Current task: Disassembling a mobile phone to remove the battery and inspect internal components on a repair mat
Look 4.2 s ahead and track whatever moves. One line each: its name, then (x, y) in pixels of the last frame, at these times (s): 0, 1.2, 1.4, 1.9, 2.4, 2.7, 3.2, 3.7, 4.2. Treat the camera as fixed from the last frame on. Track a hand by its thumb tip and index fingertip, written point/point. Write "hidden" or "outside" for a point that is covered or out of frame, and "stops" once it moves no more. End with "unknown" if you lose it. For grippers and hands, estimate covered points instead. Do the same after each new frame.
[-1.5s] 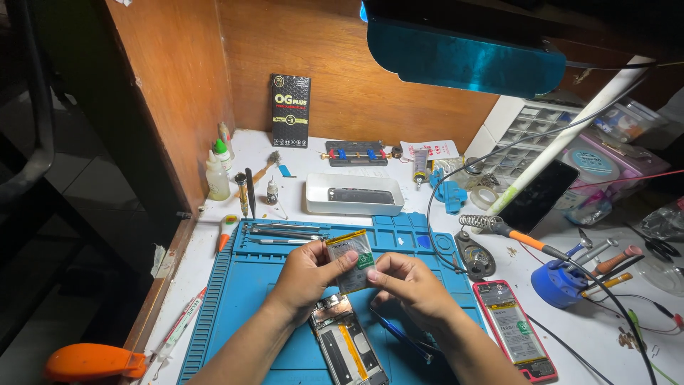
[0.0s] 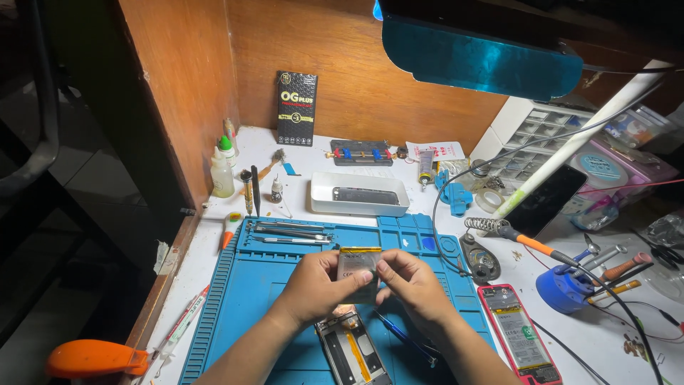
silver phone battery: (358, 275) (373, 282) (369, 284) (374, 284) (374, 284) (380, 269) (380, 257) (376, 287) (374, 287)
left hand: (367, 277)/(369, 269) (352, 254)/(353, 257) (352, 254)/(353, 255) (352, 255)/(353, 254) (352, 254)/(353, 254) (375, 287)/(370, 280) (366, 272)/(354, 270) (371, 277)/(362, 282) (364, 274)/(361, 279)
right hand: (377, 268)/(369, 266) (388, 263)/(384, 265) (383, 269)/(376, 269) (387, 267)/(378, 266) (387, 265)/(377, 266) (395, 249)/(384, 250) (386, 265)/(375, 261) (377, 278)/(364, 276) (385, 271)/(373, 285)

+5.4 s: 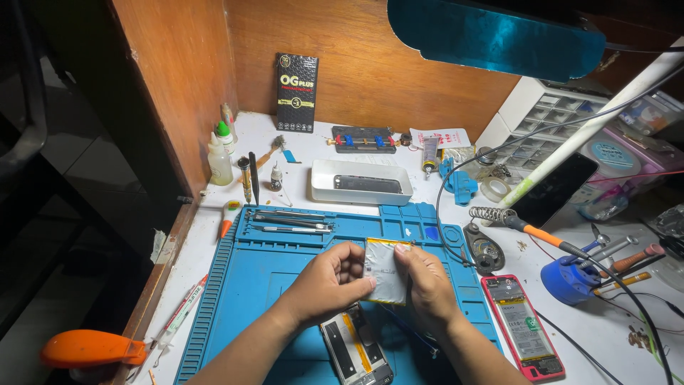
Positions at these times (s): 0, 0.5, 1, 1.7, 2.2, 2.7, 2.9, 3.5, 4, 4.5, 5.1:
silver phone battery: (387, 272) (378, 257) (374, 260) (374, 259) (377, 256) (377, 255) (377, 256) (375, 256) (378, 253) (370, 257) (395, 227)
left hand: (375, 284)/(371, 268) (364, 271)/(365, 251) (360, 275)/(367, 263) (361, 273)/(369, 262) (358, 268)/(365, 264) (360, 269)/(368, 261) (360, 272)/(369, 259) (364, 278)/(368, 259) (371, 279)/(369, 257) (368, 274)/(353, 255) (333, 224)/(334, 219)
right hand: (398, 249)/(382, 256) (378, 271)/(368, 250) (374, 274)/(364, 250) (374, 273)/(363, 251) (376, 270)/(366, 254) (377, 269)/(366, 249) (379, 269)/(367, 249) (375, 272)/(365, 247) (368, 279)/(365, 248) (368, 278)/(355, 258) (409, 244)/(404, 229)

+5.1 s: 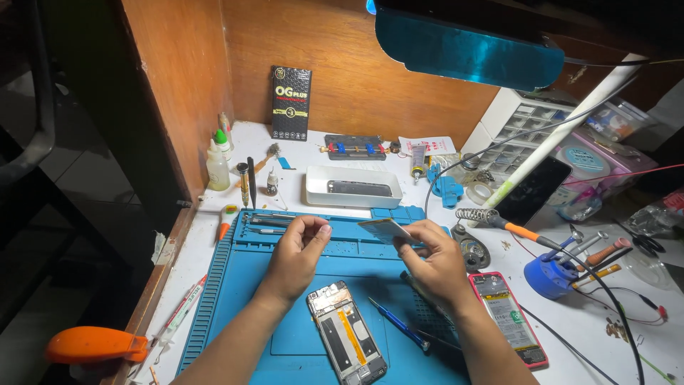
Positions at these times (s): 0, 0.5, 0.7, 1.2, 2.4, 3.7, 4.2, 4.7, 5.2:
silver phone battery: (387, 230) (370, 190) (361, 189) stops
blue precision screwdriver: (400, 325) (400, 325) (400, 325) (400, 325) (383, 297) hidden hidden (381, 293) (384, 297)
left hand: (328, 227)/(329, 223) (322, 226)/(328, 225) (325, 228)/(331, 227) (340, 286)/(323, 279) (341, 306)/(334, 310) (328, 313)/(320, 296) (336, 314)/(319, 301) (333, 315)/(324, 297) (333, 310)/(324, 297)
right hand: (400, 245)/(395, 231) (384, 198)/(378, 189) (379, 210)/(374, 193) (380, 329)/(384, 308) (379, 299)/(381, 290) (360, 310)/(345, 299) (360, 309)/(350, 306) (374, 311)/(380, 292) (375, 303)/(374, 291)

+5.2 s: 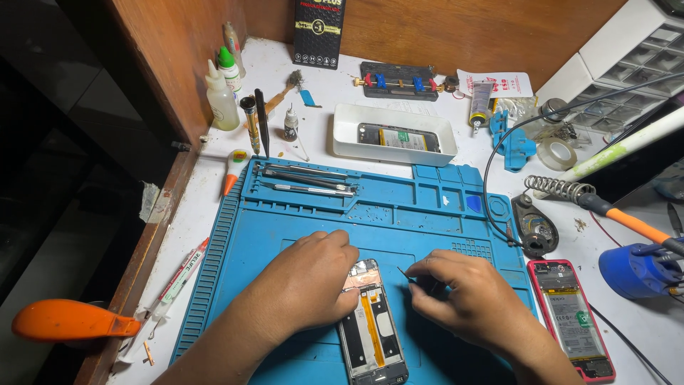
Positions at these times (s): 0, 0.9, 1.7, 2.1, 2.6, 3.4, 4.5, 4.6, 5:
opened phone frame with orange flex cable: (369, 324) (384, 318) (388, 319) (389, 320) (389, 319) (377, 265) (385, 255) (397, 261) (399, 268)
blue precision screwdriver: (421, 282) (427, 271) hidden hidden hidden (457, 299) (457, 299) (457, 299) hidden
thin metal pry tool: hidden hidden hidden hidden hidden (488, 343) (472, 321) (476, 322) (423, 271)
left hand: (356, 293)/(347, 274) (374, 305)/(397, 237) (376, 306)/(403, 245) (376, 307)/(404, 248) (375, 305)/(402, 246) (367, 234)/(371, 222) (340, 212)/(389, 205) (351, 220)/(392, 221) (381, 222)/(405, 212)
right hand: (409, 292)/(409, 277) (417, 279)/(411, 263) (424, 287)/(411, 279) (424, 287)/(413, 279) (423, 286)/(419, 285) (469, 291)/(481, 289) (474, 331)/(482, 330) (480, 330)/(485, 330) (423, 283)/(416, 267)

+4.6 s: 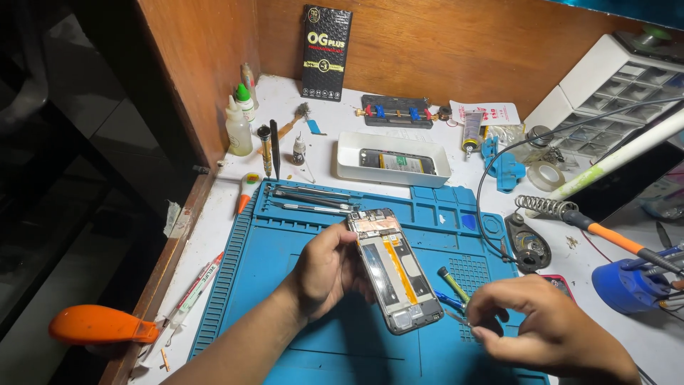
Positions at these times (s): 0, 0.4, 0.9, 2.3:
thin metal pry tool: (468, 325) (418, 278) (411, 277) (405, 273)
left hand: (352, 232)/(390, 234) (379, 234)/(402, 226) (377, 238)/(398, 237) (385, 254)/(397, 229)
right hand: (472, 333)/(477, 333) (419, 289)/(412, 275) (411, 284)/(407, 273) (414, 273)/(407, 264)

